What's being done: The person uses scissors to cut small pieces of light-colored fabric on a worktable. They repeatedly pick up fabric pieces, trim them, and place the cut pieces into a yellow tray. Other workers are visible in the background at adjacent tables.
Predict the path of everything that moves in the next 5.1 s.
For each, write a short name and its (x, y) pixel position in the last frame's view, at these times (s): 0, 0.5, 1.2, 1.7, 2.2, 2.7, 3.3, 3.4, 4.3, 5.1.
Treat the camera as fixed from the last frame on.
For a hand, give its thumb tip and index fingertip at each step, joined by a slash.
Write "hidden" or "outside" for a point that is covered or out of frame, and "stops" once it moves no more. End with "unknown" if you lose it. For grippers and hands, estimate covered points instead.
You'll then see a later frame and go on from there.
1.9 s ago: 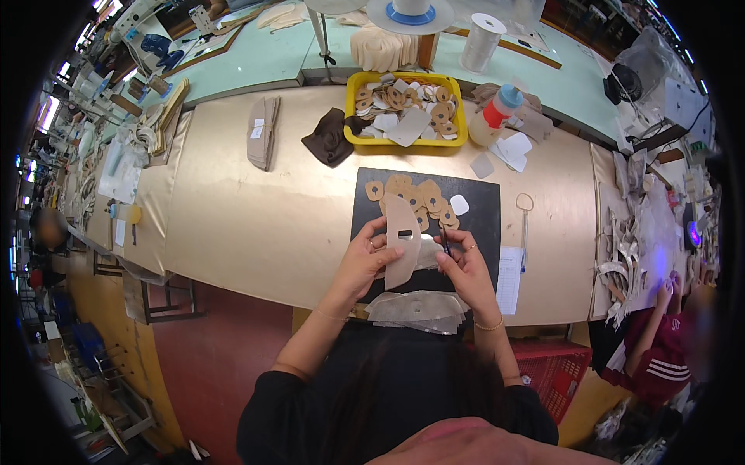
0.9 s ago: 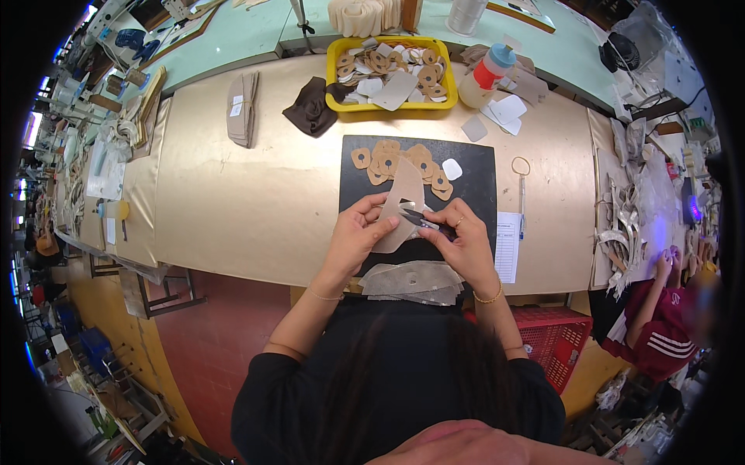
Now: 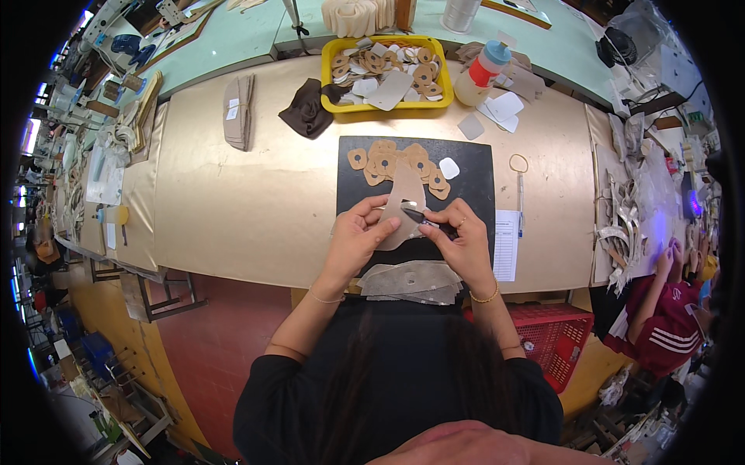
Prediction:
beige fabric piece with cut-out hole: (404, 206) (383, 191) (378, 193) (379, 194) (384, 184) (384, 179) (383, 180) (383, 179) (389, 182) (381, 190)
black thread snips: (428, 221) (480, 205) (471, 196) (492, 201) (448, 200) (426, 209) (421, 209) (421, 209) (425, 207) (553, 343)
left hand: (397, 220)/(395, 198) (385, 209)/(379, 190) (375, 202)/(377, 194) (373, 201)/(380, 190) (375, 200)/(387, 193) (376, 200)/(383, 195) (383, 206)/(390, 202) (383, 205)/(391, 203) (386, 207)/(394, 203) (371, 200)/(380, 178)
right hand: (422, 230)/(426, 214) (488, 202)/(472, 191) (459, 199)/(457, 173) (475, 196)/(494, 167) (440, 210)/(445, 182) (412, 222)/(420, 194) (413, 219)/(419, 197) (414, 218)/(419, 197) (416, 213)/(420, 197) (524, 382)/(497, 393)

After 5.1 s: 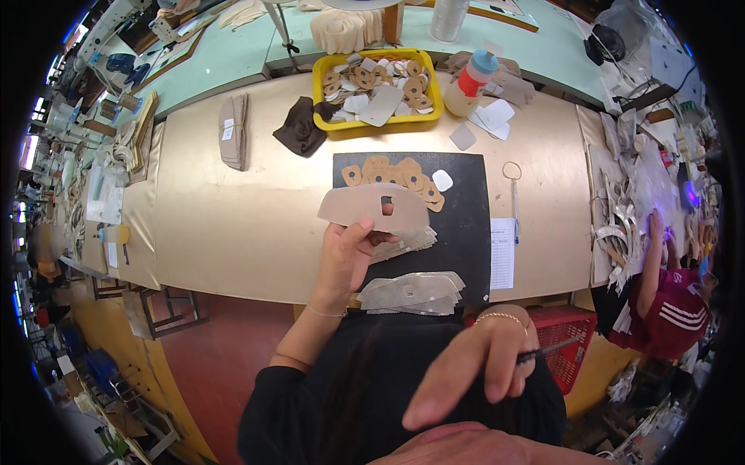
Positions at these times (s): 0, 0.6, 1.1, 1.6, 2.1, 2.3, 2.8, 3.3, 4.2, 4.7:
beige fabric piece with cut-out hole: (375, 207) (377, 218) (375, 223) (376, 228) (378, 232) stops
black thread snips: (545, 351) (554, 347) (452, 234) (425, 229) (424, 227) (420, 229) (427, 233) stops
left hand: (366, 218)/(373, 195) (359, 224)/(371, 203) (366, 229)/(371, 205) (369, 237)/(379, 209) (371, 238)/(381, 208) (376, 240)/(378, 210) (383, 245)/(386, 220) (385, 248)/(387, 221) stops
right hand: (518, 389)/(490, 401) (533, 384)/(508, 404) (413, 260)/(450, 201) (416, 241)/(427, 218) (421, 239)/(432, 226) (425, 239)/(432, 224) (432, 243)/(441, 233) (429, 245)/(438, 234) (434, 248)/(441, 236) (436, 249)/(440, 237)

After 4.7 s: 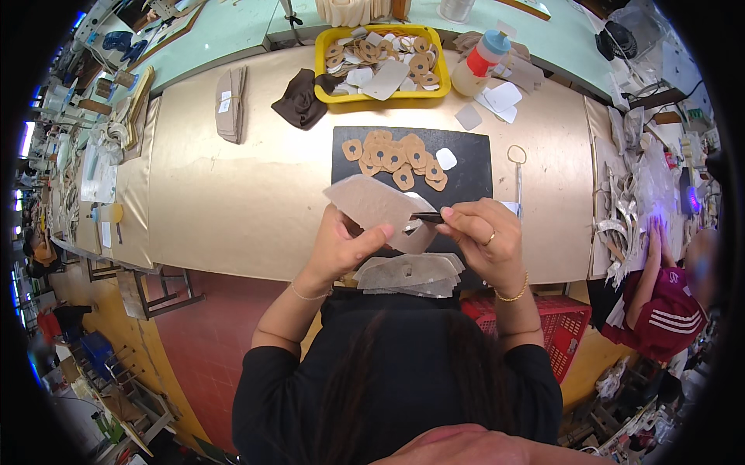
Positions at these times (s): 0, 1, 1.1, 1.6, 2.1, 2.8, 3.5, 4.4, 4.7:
beige fabric piece with cut-out hole: (384, 210) (401, 199) (402, 198) (403, 202) (398, 201) (402, 210) (408, 198) stops
black thread snips: (431, 217) (422, 217) (420, 217) (418, 214) (415, 211) (416, 220) (419, 210) stops
left hand: (390, 226)/(385, 196) (396, 209)/(387, 199) (396, 208)/(387, 197) (393, 193)/(394, 187) (391, 189)/(397, 184) (397, 199)/(401, 195) (399, 190)/(397, 185) stops
right hand: (440, 229)/(445, 216) (431, 230)/(437, 215) (429, 230)/(436, 215) (430, 225)/(434, 211) (430, 221)/(432, 208) (427, 231)/(429, 218) (429, 222)/(433, 207) stops

